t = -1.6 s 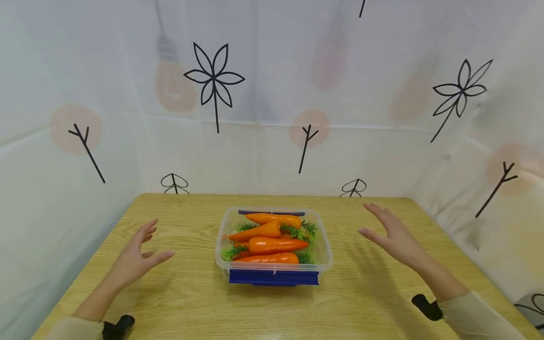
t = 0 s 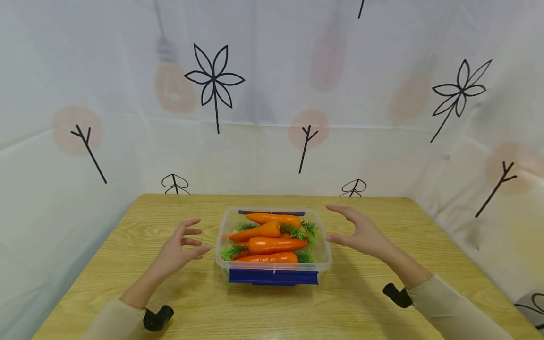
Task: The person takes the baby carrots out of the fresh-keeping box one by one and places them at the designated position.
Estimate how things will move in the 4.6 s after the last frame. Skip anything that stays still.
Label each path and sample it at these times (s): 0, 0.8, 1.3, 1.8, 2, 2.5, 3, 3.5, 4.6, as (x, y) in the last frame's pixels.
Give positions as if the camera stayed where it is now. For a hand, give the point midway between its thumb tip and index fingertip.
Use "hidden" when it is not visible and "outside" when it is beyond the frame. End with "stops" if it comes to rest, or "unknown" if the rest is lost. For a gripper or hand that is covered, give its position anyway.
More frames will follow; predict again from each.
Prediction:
orange toy carrot with green leaves: (274, 245) (274, 245) (274, 245) (274, 245) (274, 245) (274, 245) (274, 245) (277, 246) (287, 225)
left hand: (212, 234) (228, 236) stops
right hand: (335, 222) (322, 225) (310, 221) (295, 223) (290, 227) (282, 236) (278, 246) (279, 246) (293, 224)

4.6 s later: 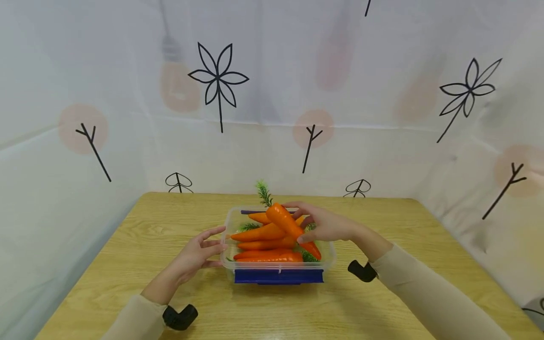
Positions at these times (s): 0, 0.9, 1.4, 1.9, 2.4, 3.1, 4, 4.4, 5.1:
orange toy carrot with green leaves: (290, 226) (322, 225) (335, 226) (343, 226) (344, 227) (343, 232) (343, 235) (352, 244) (352, 244)
right hand: (297, 224) (330, 220) (343, 221) (351, 220) (353, 222) (350, 226) (350, 231) (355, 228) (349, 213)

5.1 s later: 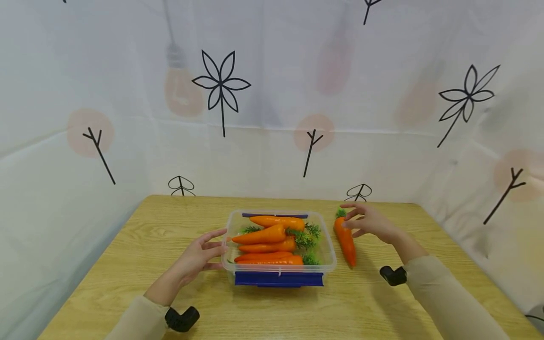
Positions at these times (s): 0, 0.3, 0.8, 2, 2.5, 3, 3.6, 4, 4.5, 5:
orange toy carrot with green leaves: (264, 235) (264, 235) (264, 235) (264, 235) (264, 235) (263, 236) (263, 236) (263, 230) (270, 220) (283, 216)
right hand: (349, 217) (344, 213) (329, 208) (288, 208) (275, 224) (271, 238) (273, 238) (275, 233) (284, 224) (299, 223)

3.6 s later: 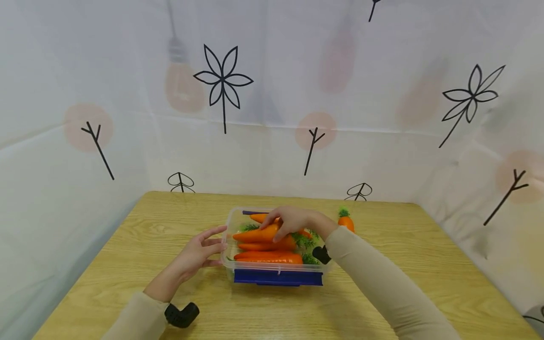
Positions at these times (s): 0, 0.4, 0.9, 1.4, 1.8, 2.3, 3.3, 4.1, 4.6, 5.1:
orange toy carrot with green leaves: (264, 234) (264, 229) (271, 218) (285, 215) (299, 211) (316, 209) (350, 214) (366, 228) (368, 237) (365, 242)
right hand: (274, 237) (276, 231) (285, 223) (300, 222) (314, 220) (331, 219) (363, 225) (377, 234) (376, 241) (373, 245)

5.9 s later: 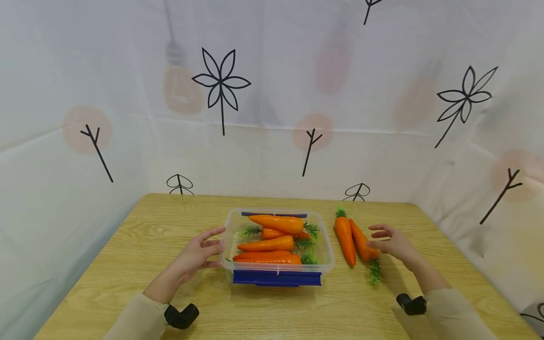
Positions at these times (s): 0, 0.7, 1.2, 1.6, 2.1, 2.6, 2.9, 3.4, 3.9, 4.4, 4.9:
right hand: (376, 237) (359, 217) (344, 212) (334, 209) (322, 207) (308, 204) (299, 205) (286, 212) (288, 224) stops

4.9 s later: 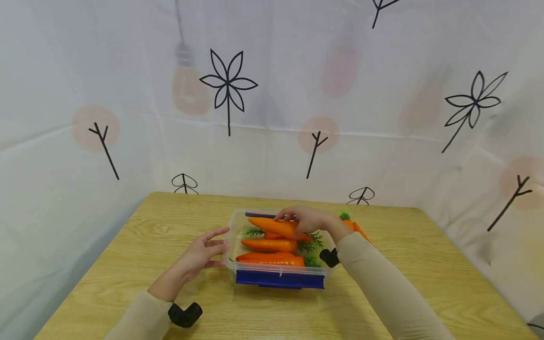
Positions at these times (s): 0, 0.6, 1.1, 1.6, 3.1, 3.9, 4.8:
orange toy carrot with green leaves: (280, 228) (283, 209) (297, 201) (317, 206) (365, 223) (382, 235) (382, 247)
right hand: (292, 229) (294, 212) (309, 204) (328, 209) (379, 228) (394, 238) (391, 249)

